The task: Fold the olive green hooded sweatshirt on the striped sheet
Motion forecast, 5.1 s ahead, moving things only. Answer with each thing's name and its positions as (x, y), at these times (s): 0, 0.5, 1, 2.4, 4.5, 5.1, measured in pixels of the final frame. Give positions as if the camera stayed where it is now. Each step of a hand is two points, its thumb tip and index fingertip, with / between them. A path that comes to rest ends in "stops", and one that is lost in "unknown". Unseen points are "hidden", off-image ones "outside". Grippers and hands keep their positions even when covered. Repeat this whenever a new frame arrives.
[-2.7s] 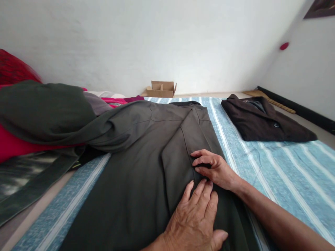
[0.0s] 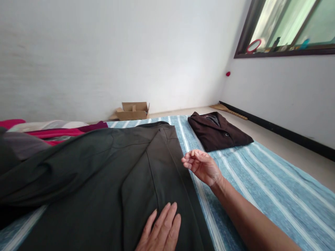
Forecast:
olive green hooded sweatshirt: hidden (116, 183) (116, 184) (117, 205) (115, 202) (115, 202)
right hand: (196, 153)/(194, 158) (193, 156)/(189, 160) (194, 150)/(185, 157) (166, 199)/(167, 202) (130, 247)/(136, 243) (147, 220)/(147, 225)

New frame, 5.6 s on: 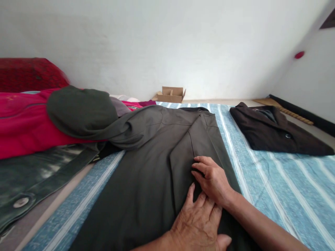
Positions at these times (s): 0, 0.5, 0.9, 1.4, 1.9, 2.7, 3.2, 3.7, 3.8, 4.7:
olive green hooded sweatshirt: (163, 164) (163, 164) (163, 164) (163, 164) (164, 188) (155, 179) (161, 165) stops
left hand: (233, 239)/(226, 200) (233, 241)/(228, 196) (233, 243)/(224, 200) (234, 246)/(226, 201) (215, 237)/(209, 199) (202, 185)/(195, 167) (211, 167)/(200, 152) (212, 164)/(197, 147) (212, 164)/(197, 146) unknown
right hand: (195, 170)/(191, 169) (191, 168)/(191, 173) (244, 161)/(241, 166) (225, 174)/(222, 164) (203, 187)/(201, 177) (209, 203)/(208, 188) (211, 199)/(212, 186) (210, 198)/(211, 186) stops

